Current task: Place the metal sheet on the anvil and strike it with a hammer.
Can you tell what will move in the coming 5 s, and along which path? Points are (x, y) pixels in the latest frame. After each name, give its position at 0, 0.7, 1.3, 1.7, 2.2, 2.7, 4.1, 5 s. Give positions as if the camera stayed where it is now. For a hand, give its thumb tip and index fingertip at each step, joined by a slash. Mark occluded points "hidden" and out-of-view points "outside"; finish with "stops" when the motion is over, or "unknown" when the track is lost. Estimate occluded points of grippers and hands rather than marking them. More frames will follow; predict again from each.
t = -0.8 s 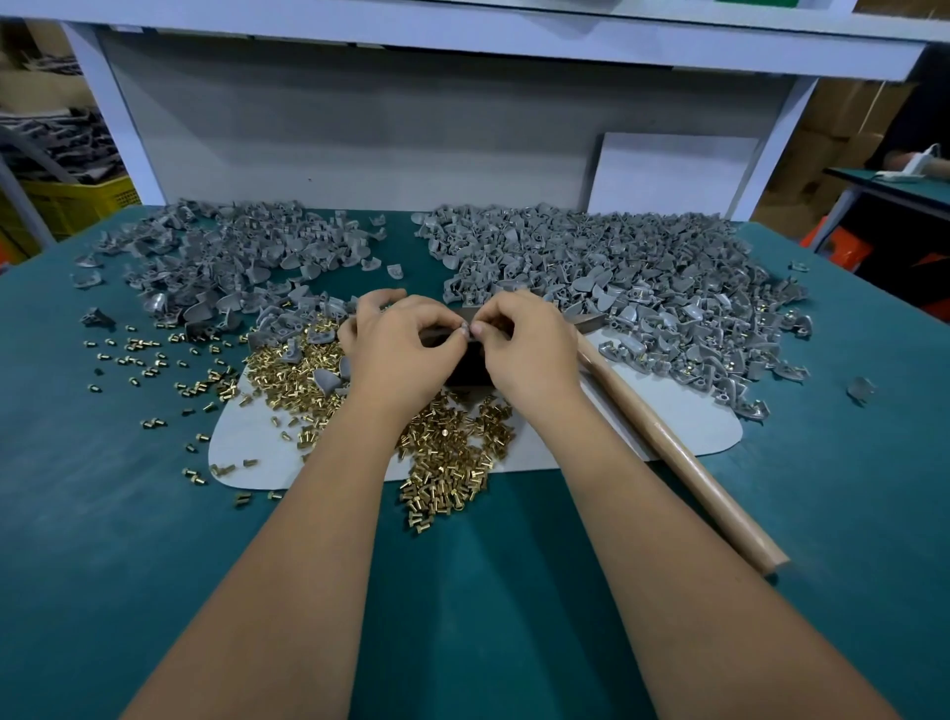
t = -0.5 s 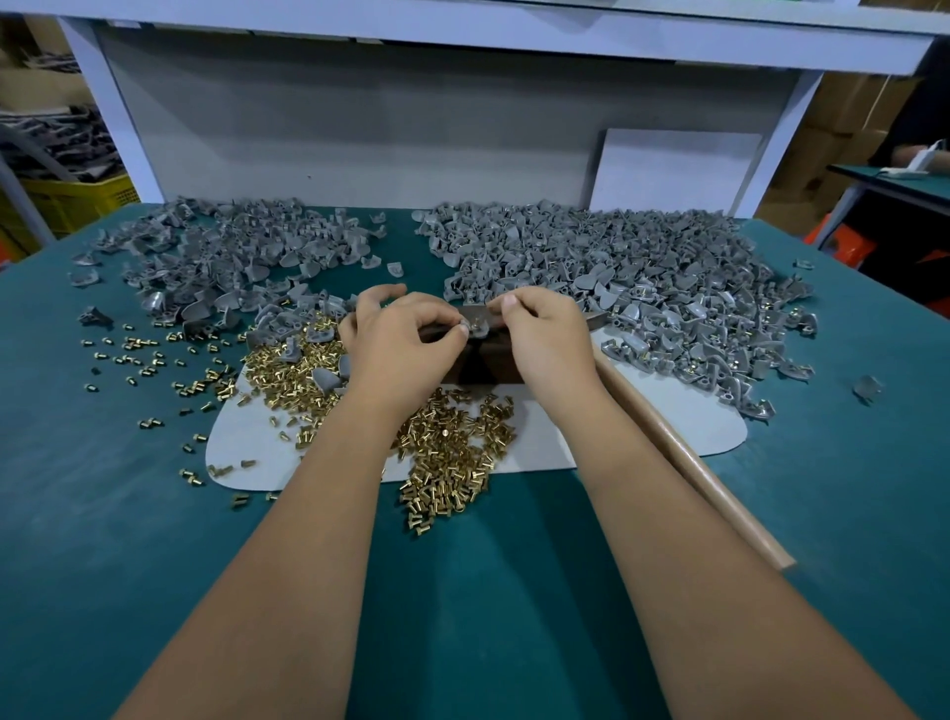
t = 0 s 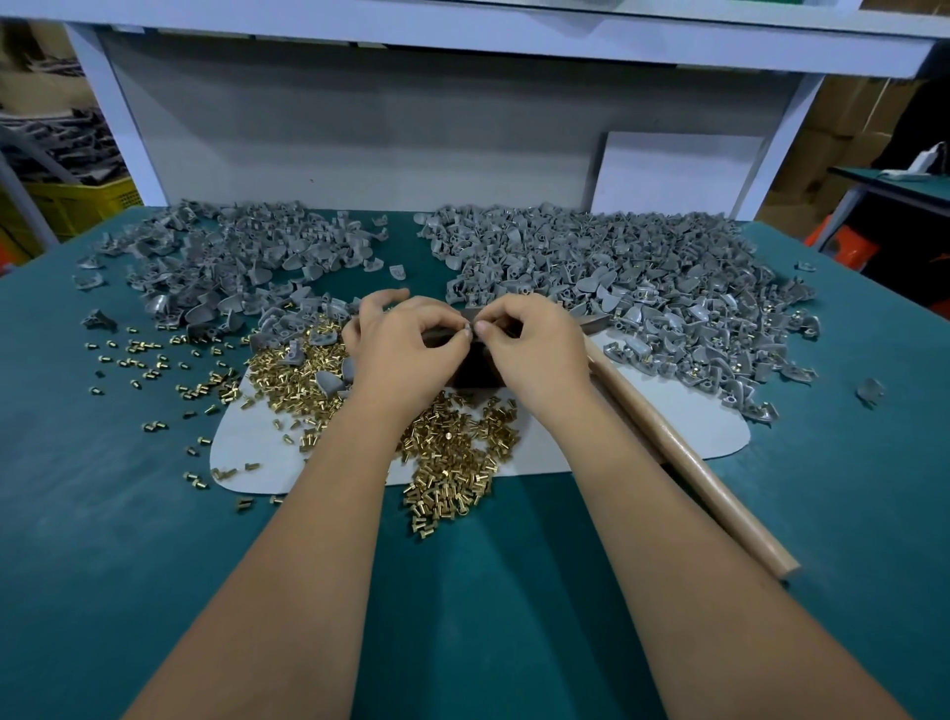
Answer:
wooden-handled hammer: (671, 444) (678, 432) (676, 372) (665, 373) (651, 409) (645, 420) (697, 431) (676, 456)
right hand: (477, 320)/(469, 323) (601, 374)/(613, 364) (571, 317)/(525, 233) (549, 320)/(488, 245) (549, 345)/(502, 255) (551, 357)/(505, 266) (630, 369)/(641, 311) (476, 305)/(480, 319)

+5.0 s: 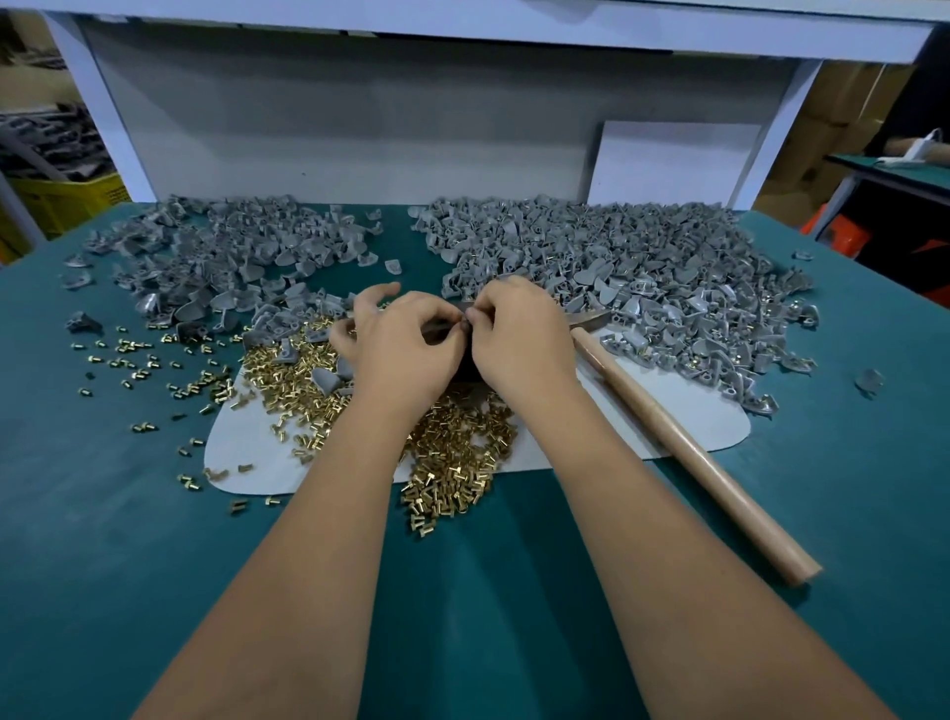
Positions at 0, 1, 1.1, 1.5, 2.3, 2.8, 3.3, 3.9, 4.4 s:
wooden-handled hammer: (677, 450) (681, 434) (681, 433) (676, 371) (648, 395) (644, 404) (693, 406) (689, 450) (689, 450)
small grey piece with metal sheet clip: (466, 321) (477, 326) (477, 325) (478, 325) (478, 324) (478, 325) (479, 322) (495, 328) hidden
left hand: (459, 311)/(462, 322) (461, 316)/(462, 322) (460, 318)/(461, 323) (462, 317)/(461, 325) (463, 316)/(463, 316) (464, 315)/(459, 314) (465, 316)/(464, 333) (480, 322)/(483, 331) (469, 317)/(479, 319)
right hand: (473, 301)/(477, 314) (597, 369)/(606, 365) (605, 367)/(613, 367) (566, 307)/(540, 237) (564, 351)/(531, 261) (550, 352)/(511, 268) (616, 340)/(605, 258) (541, 325)/(535, 307) (567, 251)/(580, 217)

